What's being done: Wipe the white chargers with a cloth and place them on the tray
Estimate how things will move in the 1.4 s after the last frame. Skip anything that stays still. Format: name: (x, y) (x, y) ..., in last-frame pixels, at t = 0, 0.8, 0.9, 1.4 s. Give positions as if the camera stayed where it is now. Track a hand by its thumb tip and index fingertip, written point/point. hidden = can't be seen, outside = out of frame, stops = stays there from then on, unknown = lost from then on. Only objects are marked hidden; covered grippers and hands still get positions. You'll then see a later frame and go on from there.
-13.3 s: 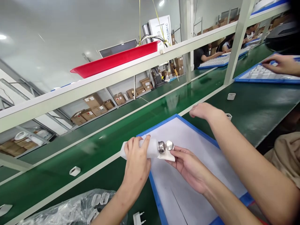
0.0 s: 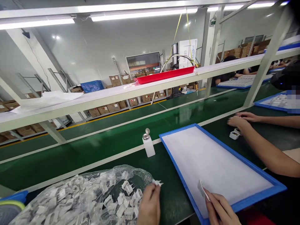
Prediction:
white two-pin charger: (157, 183) (168, 200) stops
left hand: (154, 191)/(159, 188) (161, 203)/(169, 194) (158, 204)/(168, 196) (159, 201)/(168, 195)

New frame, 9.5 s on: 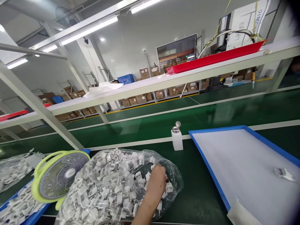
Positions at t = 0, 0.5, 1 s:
white wiping cloth: hidden (213, 204) (196, 185)
left hand: (165, 176)/(167, 175) (194, 187)/(190, 195) (183, 192)/(193, 188)

